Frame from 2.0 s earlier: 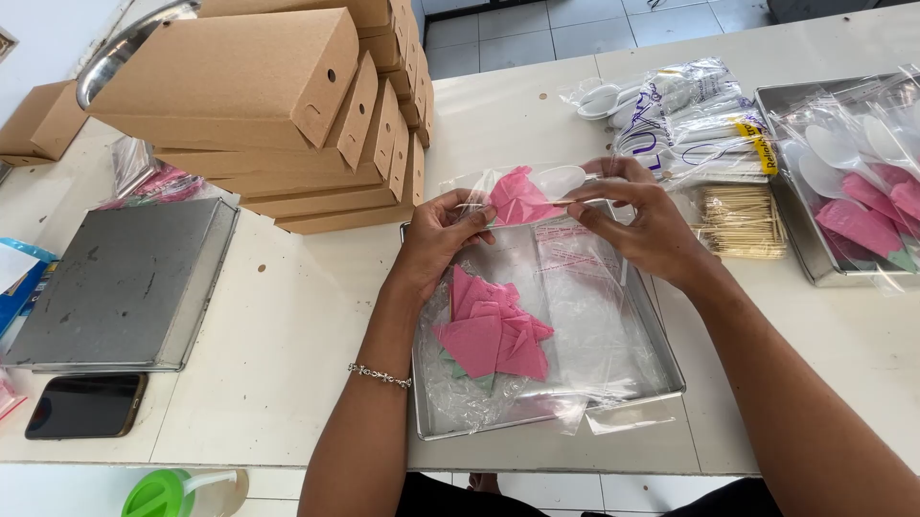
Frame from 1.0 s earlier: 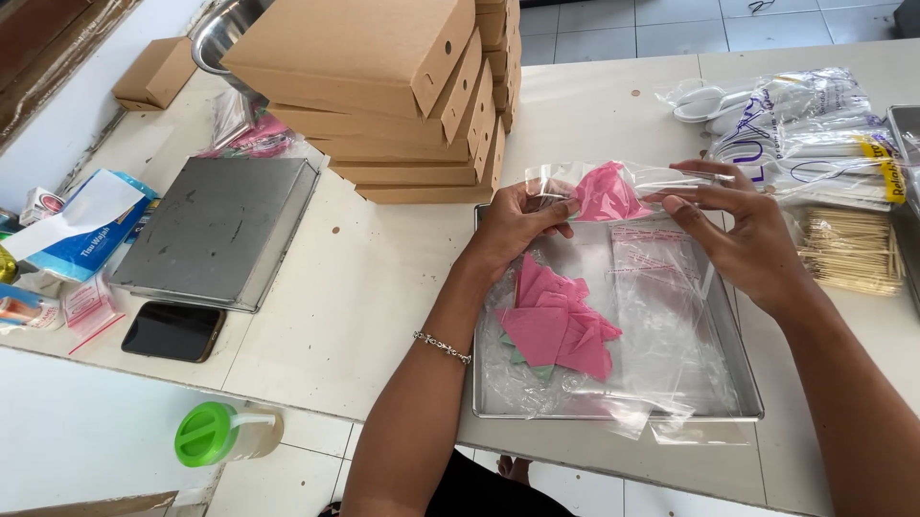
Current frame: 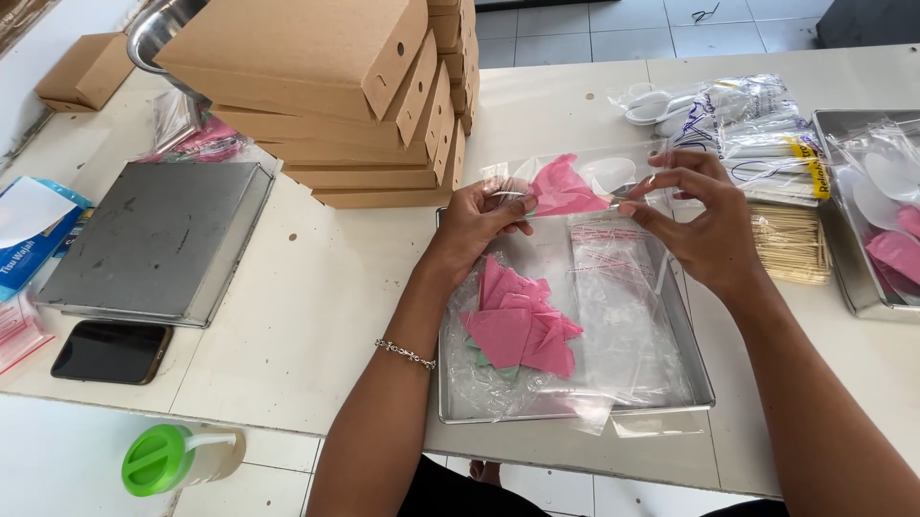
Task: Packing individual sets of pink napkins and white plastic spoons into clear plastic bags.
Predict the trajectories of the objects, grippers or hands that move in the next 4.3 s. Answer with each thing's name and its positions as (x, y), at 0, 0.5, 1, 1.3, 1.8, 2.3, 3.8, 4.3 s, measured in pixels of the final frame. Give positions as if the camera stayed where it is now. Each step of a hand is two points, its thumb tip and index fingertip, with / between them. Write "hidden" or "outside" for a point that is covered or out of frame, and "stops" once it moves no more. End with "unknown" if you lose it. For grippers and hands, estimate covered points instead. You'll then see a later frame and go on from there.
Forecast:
right hand: (623, 212)/(634, 191) (619, 213)/(614, 198) (610, 225)/(603, 197) (608, 220)/(602, 199) (601, 233)/(597, 200) (611, 215)/(604, 199) (626, 208)/(599, 195) (665, 183)/(604, 188)

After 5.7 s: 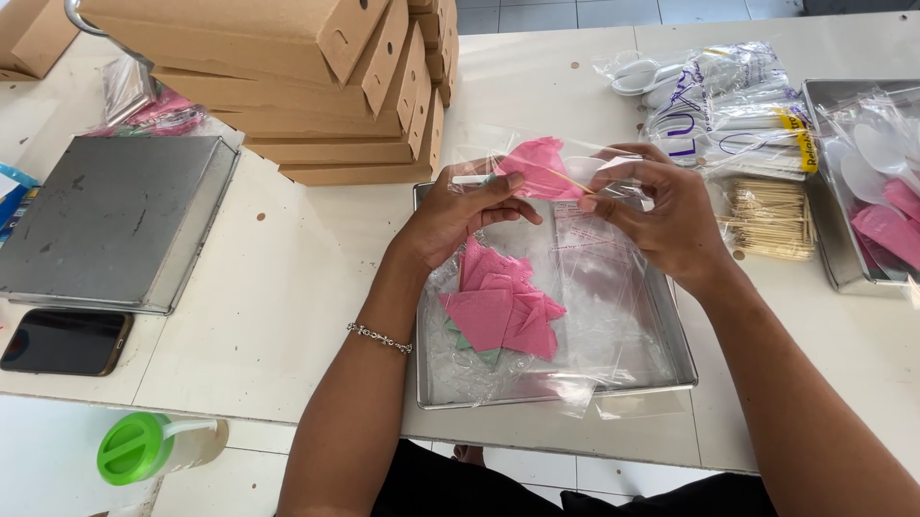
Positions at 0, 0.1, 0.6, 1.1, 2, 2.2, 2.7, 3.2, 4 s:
clear bag packed with pink napkin, spoon and toothpick: (546, 169) (543, 166) (539, 166) (537, 164) (537, 168) (546, 167) (567, 158) (564, 167) outside
left hand: (520, 183)/(526, 178) (513, 179)/(520, 177) (516, 176)/(525, 178) (514, 175)/(522, 187) (518, 178)/(528, 184) (517, 179)/(526, 176) (519, 188)/(522, 161) (529, 203)/(522, 184) (524, 183)/(540, 177)
right hand: (588, 205)/(586, 185) (592, 201)/(591, 180) (583, 195)/(573, 170) (585, 192)/(577, 165) (580, 194)/(568, 177) (587, 191)/(577, 173) (629, 151)/(689, 121) (594, 178)/(593, 170) outside

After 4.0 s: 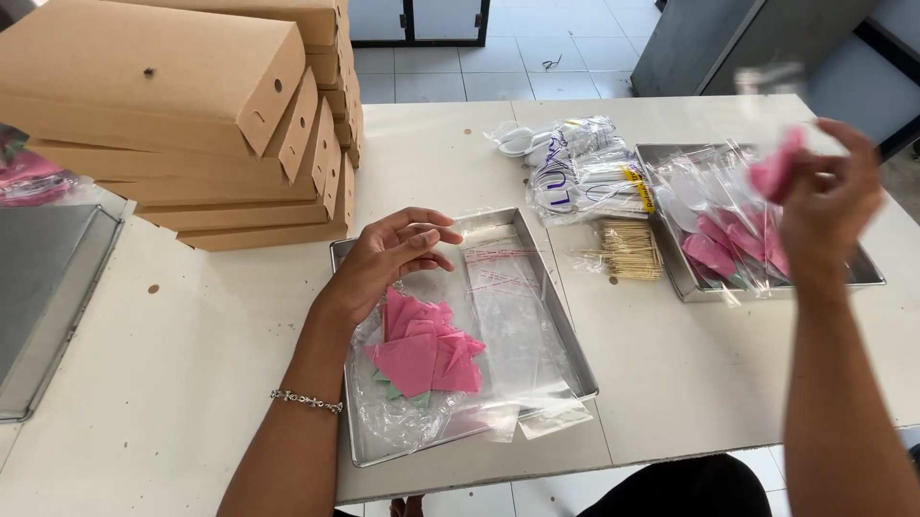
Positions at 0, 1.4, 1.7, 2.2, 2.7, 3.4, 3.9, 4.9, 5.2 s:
clear plastic bag: hidden hidden hidden hidden (475, 251) (430, 207) (394, 225) (386, 234) (392, 234)
folded pink napkin with green tip: (405, 362) (406, 361) (415, 357) (415, 357) (415, 357) (415, 357) (415, 357) (431, 321) (474, 241)
left hand: (436, 235)/(449, 228) (387, 218)/(399, 203) (392, 222)/(404, 208) (396, 221)/(404, 224) (424, 246)/(450, 205) (412, 228)/(424, 230) (399, 231)/(418, 211) (389, 209)/(399, 198) (401, 215)/(406, 211)
right hand: (814, 171)/(818, 126) (419, 376)/(404, 346) (456, 310)/(436, 289) (538, 240)/(543, 231) (488, 176)/(487, 178) (471, 219)/(459, 223) (429, 338)/(414, 319) (444, 306)/(430, 296) (496, 242)/(479, 222)

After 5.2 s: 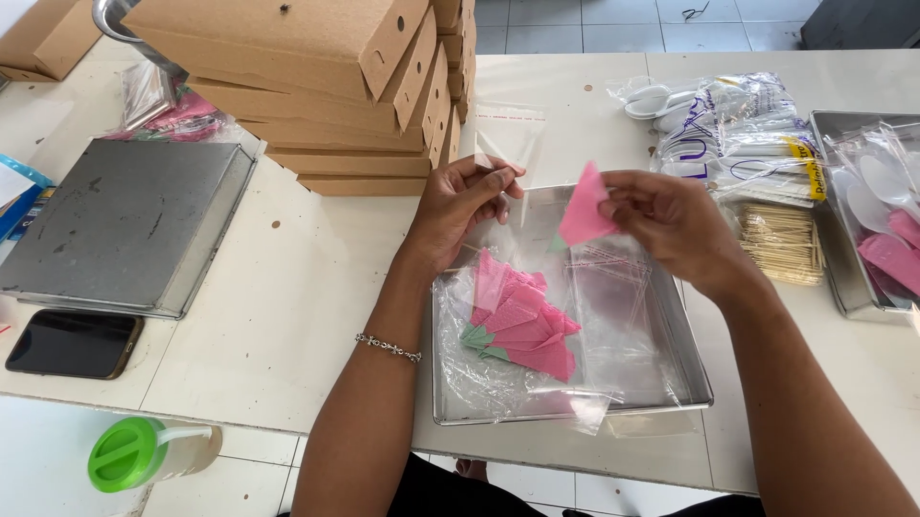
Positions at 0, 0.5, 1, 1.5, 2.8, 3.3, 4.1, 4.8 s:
clear plastic bag: (497, 194) (509, 206) (507, 235) (527, 262) (507, 265) (503, 265) (513, 247) (556, 187)
folded pink napkin with green tip: (585, 211) (633, 188) (636, 174) (638, 171) (588, 202) (584, 194) (610, 198) (600, 196)
left hand: (510, 174)/(516, 170) (526, 185)/(528, 182) (540, 207)/(547, 203) (563, 254)/(566, 240) (556, 245)/(562, 230) (549, 237)/(555, 222) (533, 189)/(566, 210) (551, 217)/(559, 194)
right hand: (612, 215)/(595, 189) (649, 173)/(633, 171) (634, 175)/(643, 149) (625, 167)/(643, 159) (597, 201)/(598, 185) (604, 195)/(600, 184) (605, 203)/(602, 188) (600, 186)/(603, 172)

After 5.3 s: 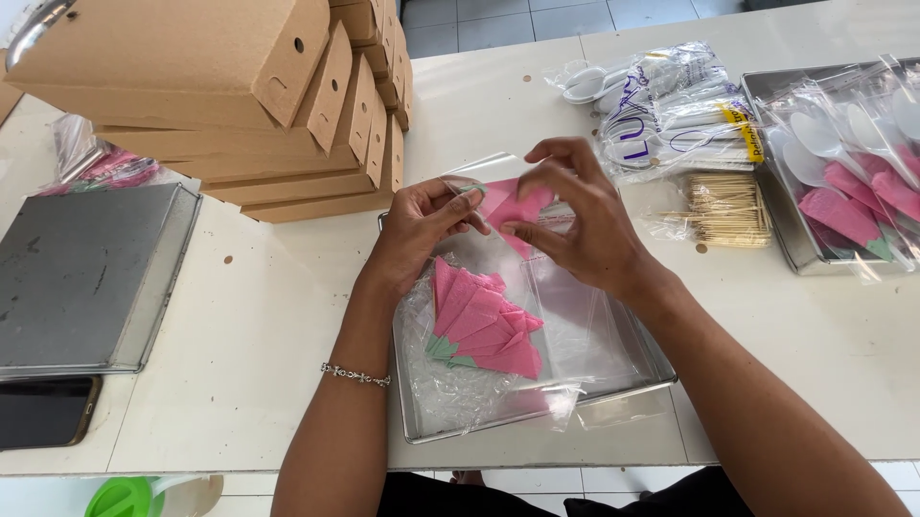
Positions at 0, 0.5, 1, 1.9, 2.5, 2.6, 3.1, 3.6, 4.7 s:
clear plastic bag: (500, 198) (494, 187) (495, 188) (470, 176) (473, 182) (467, 183) (437, 164) stops
folded pink napkin with green tip: (510, 210) (488, 186) (486, 182) (459, 170) (460, 172) (455, 173) (424, 155) stops
left hand: (478, 194)/(484, 192) (459, 179)/(471, 188) (490, 206)/(501, 208) (466, 187)/(474, 182) (477, 193)/(494, 186) (470, 193)/(484, 193) (442, 176)/(449, 178) stops
right hand: (501, 221)/(518, 190) (496, 229)/(488, 200) (492, 246)/(485, 189) (490, 263)/(480, 195) (493, 265)/(480, 192) (493, 270)/(477, 193) (485, 284)/(472, 283) (468, 325)/(454, 317) (531, 235)/(518, 226)

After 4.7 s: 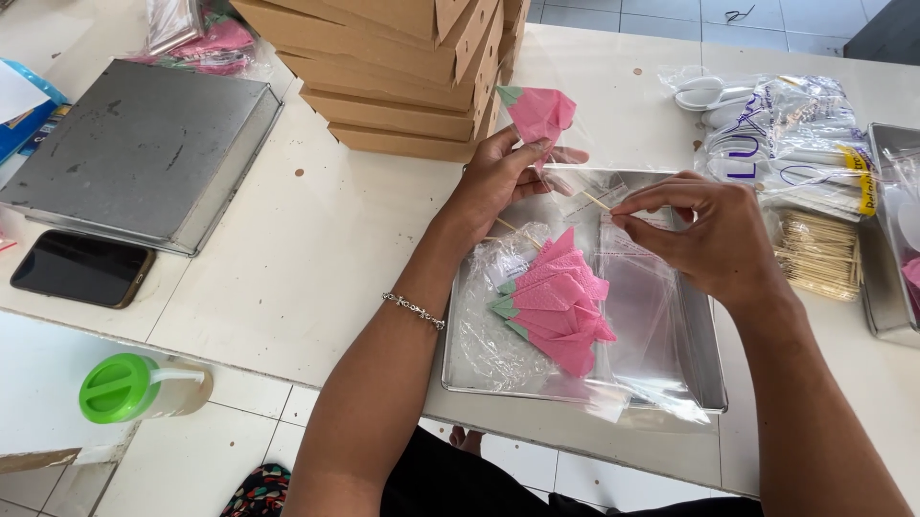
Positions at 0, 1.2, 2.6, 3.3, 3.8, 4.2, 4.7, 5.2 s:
clear plastic bag: (553, 132) (562, 147) (583, 168) (568, 149) (572, 153) (573, 158) (572, 160) (580, 158)
folded pink napkin with green tip: (538, 113) (552, 138) (567, 157) (556, 129) (557, 136) (557, 136) (558, 142) (564, 143)
wooden toothpick: (598, 203) (602, 160) (597, 172) (565, 160) (568, 168) (567, 170) (565, 172) hidden
left hand: (553, 140)/(559, 146) (577, 167)/(587, 170) (587, 198)/(602, 197) (574, 129)/(570, 139) (562, 147)/(560, 151) (560, 149)/(560, 157) (565, 142)/(556, 157) (574, 146)/(576, 121)
right hand: (623, 224)/(614, 211) (625, 180)/(633, 179) (613, 184)/(653, 155) (586, 231)/(623, 169) (665, 213)/(644, 200) (633, 278)/(641, 210) (639, 241)/(630, 205) (656, 213)/(646, 185)

